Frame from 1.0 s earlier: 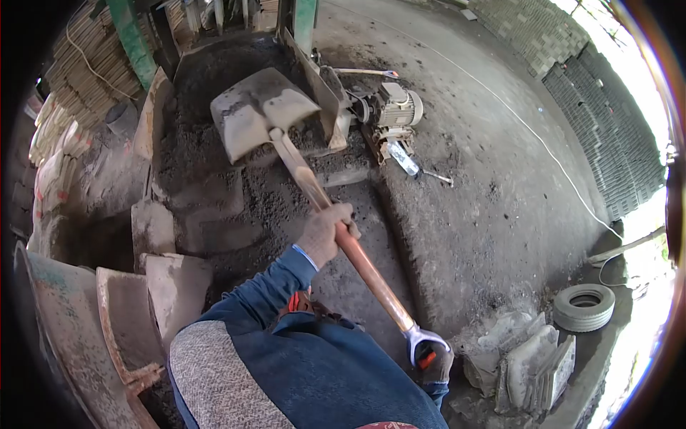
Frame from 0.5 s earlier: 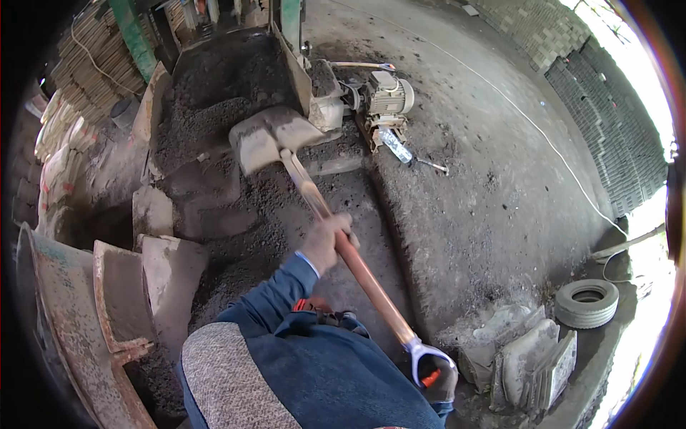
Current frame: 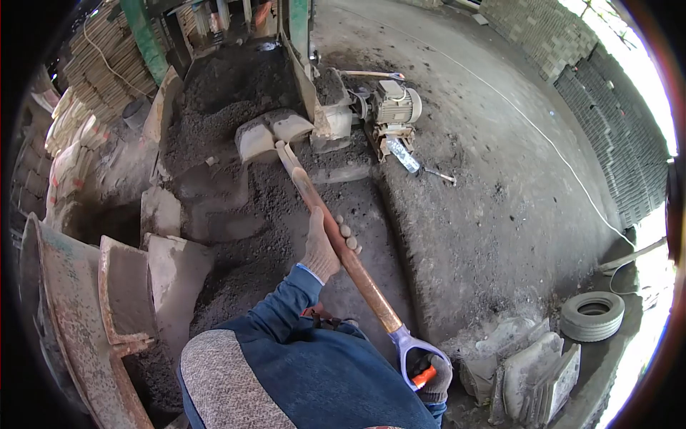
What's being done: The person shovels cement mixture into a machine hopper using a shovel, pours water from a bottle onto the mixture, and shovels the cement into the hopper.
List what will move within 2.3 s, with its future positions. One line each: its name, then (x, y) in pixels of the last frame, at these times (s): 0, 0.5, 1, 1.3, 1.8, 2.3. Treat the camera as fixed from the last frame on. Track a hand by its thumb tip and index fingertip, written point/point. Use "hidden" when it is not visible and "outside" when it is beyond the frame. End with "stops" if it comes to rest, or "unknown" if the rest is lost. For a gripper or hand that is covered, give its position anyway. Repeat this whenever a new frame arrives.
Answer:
shovel with wooden shaft and purple D-grip: (327, 223) (280, 145) (316, 163) (278, 154) (255, 107) (278, 243)
left hand: (318, 208)/(337, 222) (268, 107)/(282, 122) (282, 135)/(330, 145) (236, 144)/(288, 141) (232, 89)/(243, 93) (270, 219)/(276, 225)
right hand: (435, 362)/(428, 360) (361, 249)/(356, 250) (622, 278)/(628, 273) unknown

